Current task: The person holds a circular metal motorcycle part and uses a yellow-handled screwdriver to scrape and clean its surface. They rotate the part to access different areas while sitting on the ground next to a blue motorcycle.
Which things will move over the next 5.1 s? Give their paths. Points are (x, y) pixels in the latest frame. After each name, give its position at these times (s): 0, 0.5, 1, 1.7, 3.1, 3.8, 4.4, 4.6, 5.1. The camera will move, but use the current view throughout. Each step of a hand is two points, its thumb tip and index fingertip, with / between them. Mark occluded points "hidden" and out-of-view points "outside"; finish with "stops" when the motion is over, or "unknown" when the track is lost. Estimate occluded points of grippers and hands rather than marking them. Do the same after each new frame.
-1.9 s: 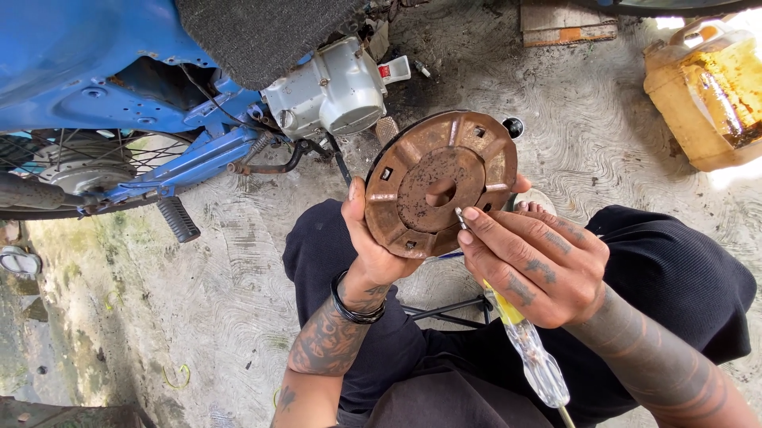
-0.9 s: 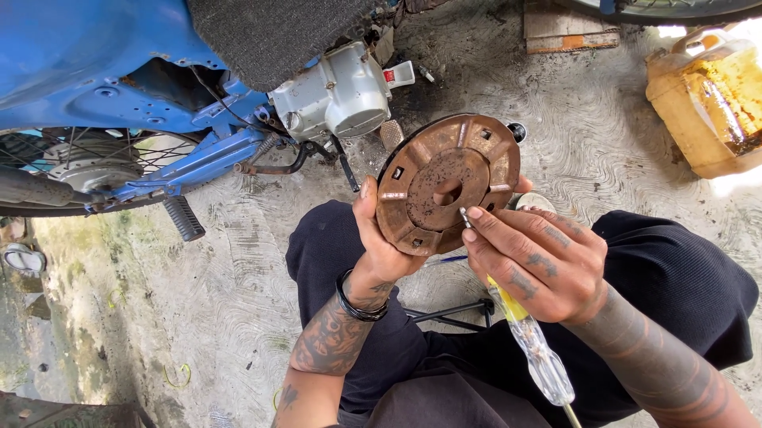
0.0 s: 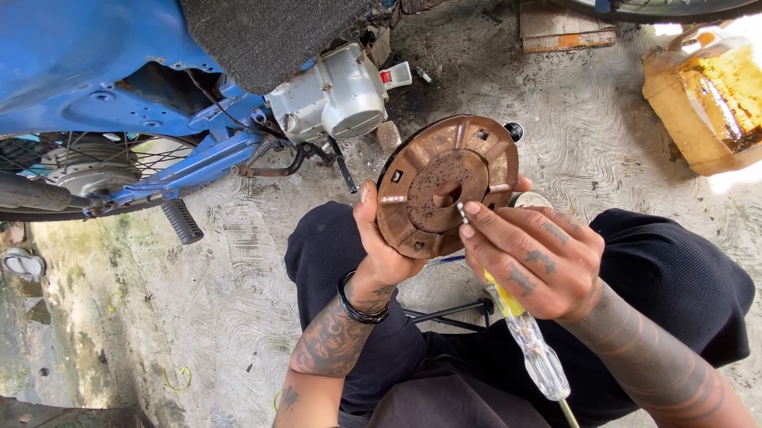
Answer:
yellow and clear screwdriver: (519, 321) (519, 322) (520, 319) (521, 328) (592, 253) (587, 241) (589, 228) (580, 232) (591, 224)
left hand: (363, 190)/(445, 171) (364, 190)/(443, 166) (366, 189)/(445, 167) (366, 190)/(453, 174) (361, 202)/(422, 169) (365, 202)/(438, 160) (368, 205)/(450, 182) (368, 203)/(434, 169) (364, 190)/(432, 154)
right hand: (465, 233)/(469, 237) (464, 237)/(468, 241) (468, 229)/(470, 233) (462, 246)/(462, 246) (477, 215)/(494, 209) (470, 204)/(482, 198) (467, 202)/(480, 199) (461, 206)/(475, 206) (470, 190)/(485, 194)

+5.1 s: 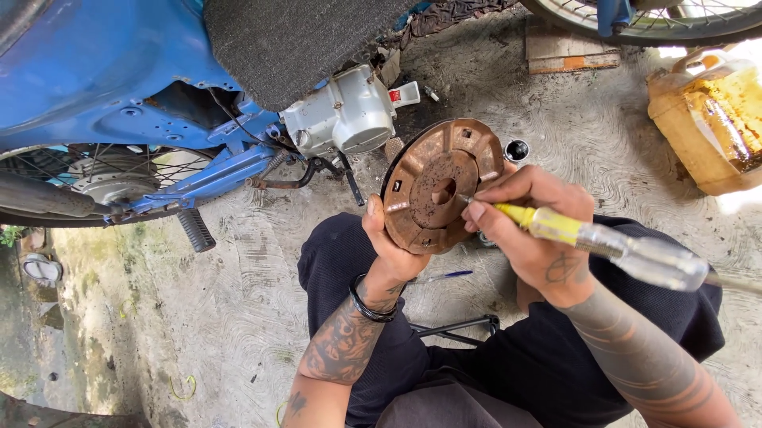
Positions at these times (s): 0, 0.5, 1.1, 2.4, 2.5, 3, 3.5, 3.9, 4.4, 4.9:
yellow and clear screwdriver: (586, 235) (586, 238) (579, 244) (575, 253) (576, 260) (570, 265) (561, 273) (562, 266) (570, 249) (573, 248)
left hand: (371, 201)/(437, 168) (374, 203)/(431, 166) (370, 201)/(432, 164) (378, 203)/(432, 170) (373, 207)/(434, 177) (381, 207)/(429, 183) (378, 203)/(431, 173) (359, 200)/(417, 173) (363, 204)/(419, 165) (367, 207)/(412, 198)
right hand: (470, 202)/(485, 206) (472, 204)/(487, 199) (467, 205)/(480, 203) (470, 204)/(486, 205) (469, 210)/(483, 212) (470, 208)/(482, 211) (464, 216)/(476, 218) (475, 210)/(475, 210) (468, 200)/(484, 204) (465, 207)/(482, 210)

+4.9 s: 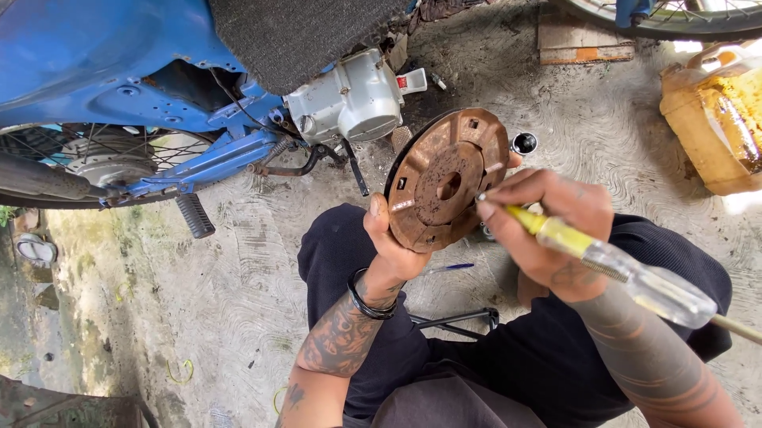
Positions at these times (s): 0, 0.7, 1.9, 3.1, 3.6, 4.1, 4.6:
rusty circular metal plate: (448, 181) (451, 180) (453, 183) (455, 196) (436, 193) (433, 188) (426, 186)
yellow and clear screwdriver: (595, 251) (592, 253) (591, 249) (585, 264) (588, 260) (572, 268) (586, 243)
left hand: (375, 200)/(422, 192) (376, 198)/(444, 162) (384, 207)/(445, 167) (404, 242)/(448, 173) (368, 222)/(435, 176) (363, 242)/(454, 121) (362, 239)/(442, 108)
right hand: (481, 204)/(499, 207) (475, 207)/(491, 207) (474, 210)/(488, 211) (470, 220)/(483, 218) (470, 223)/(486, 223) (460, 231)/(471, 229) (467, 215)/(476, 214)

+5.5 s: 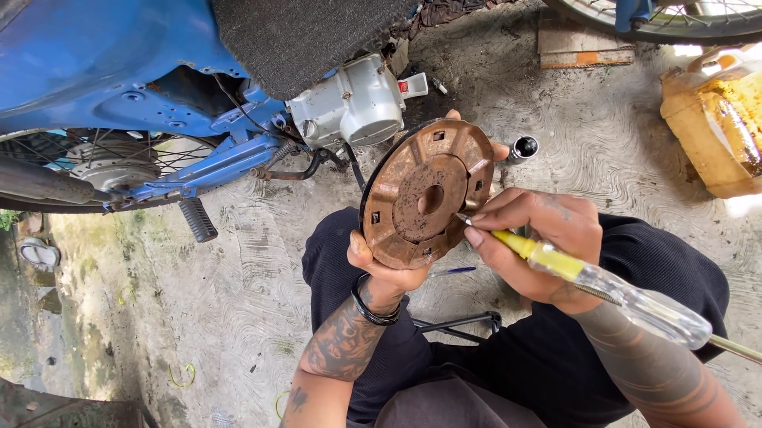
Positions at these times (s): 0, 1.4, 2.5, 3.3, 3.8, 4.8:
rusty circular metal plate: (427, 195) (435, 186) (476, 127) (472, 129) (473, 163) (413, 260)
yellow and clear screwdriver: (581, 272) (636, 259) (637, 175) (619, 194) (607, 220) (523, 387)
left hand: (344, 244)/(451, 120) (434, 233)/(356, 209) (445, 173)/(459, 139) (458, 158)/(430, 122) (453, 202)/(435, 142) (403, 293)/(409, 260)
right hand: (467, 231)/(482, 228) (508, 222)/(526, 217) (549, 96)/(562, 93) (541, 127)/(553, 124) (535, 159)/(547, 153) (507, 333)/(512, 322)

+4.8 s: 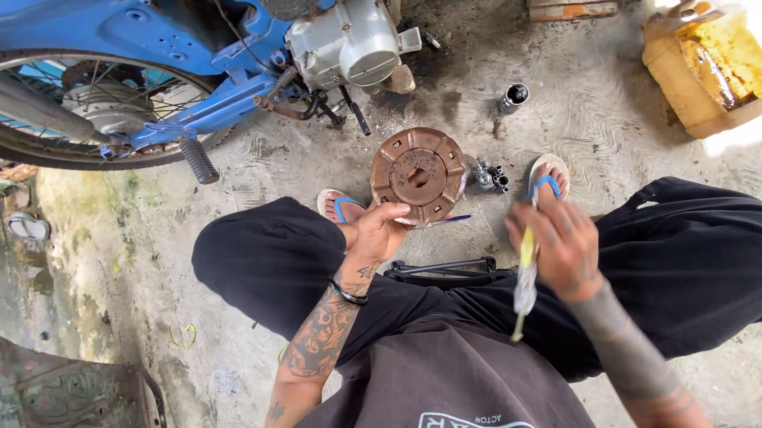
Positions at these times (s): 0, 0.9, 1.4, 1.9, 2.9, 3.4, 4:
rusty circular metal plate: (418, 176) (414, 135) (443, 105) (444, 115) (433, 124) stops
yellow and clear screwdriver: (526, 264) (572, 279) (521, 202) (502, 189) (488, 179) stops
left hand: (408, 208)/(414, 177) (412, 172)/(411, 130) (459, 146)/(442, 107) (457, 144)/(440, 119) (448, 149)/(425, 125) stops
right hand: (510, 219)/(515, 206) (534, 245)/(549, 245) (475, 174)/(495, 166) (466, 155)/(480, 152) (454, 145)/(467, 140) (455, 147)/(468, 144) (452, 150)/(467, 146)

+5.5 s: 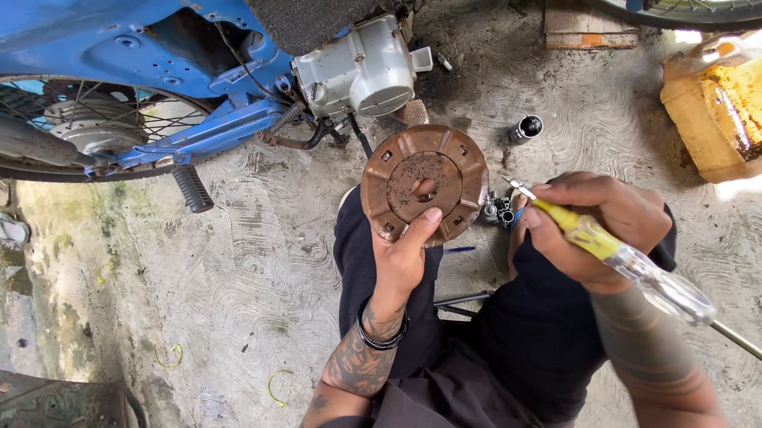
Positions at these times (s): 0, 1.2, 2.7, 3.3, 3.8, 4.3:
rusty circular metal plate: (425, 185) (477, 145) (474, 133) (467, 135) stops
yellow and clear screwdriver: (613, 251) (676, 73) (617, 178) (622, 170) (647, 135) (635, 151)
left hand: (433, 215)/(391, 171) (458, 168)/(470, 162) (454, 145)/(474, 141) (438, 144)/(432, 130) (432, 149)/(424, 131) (433, 152)/(427, 135)
right hand: (523, 207)/(543, 191) (551, 86)/(583, 107) (483, 156)/(522, 166) (491, 147)/(532, 160) (522, 109)/(561, 125) (513, 127)/(547, 134)

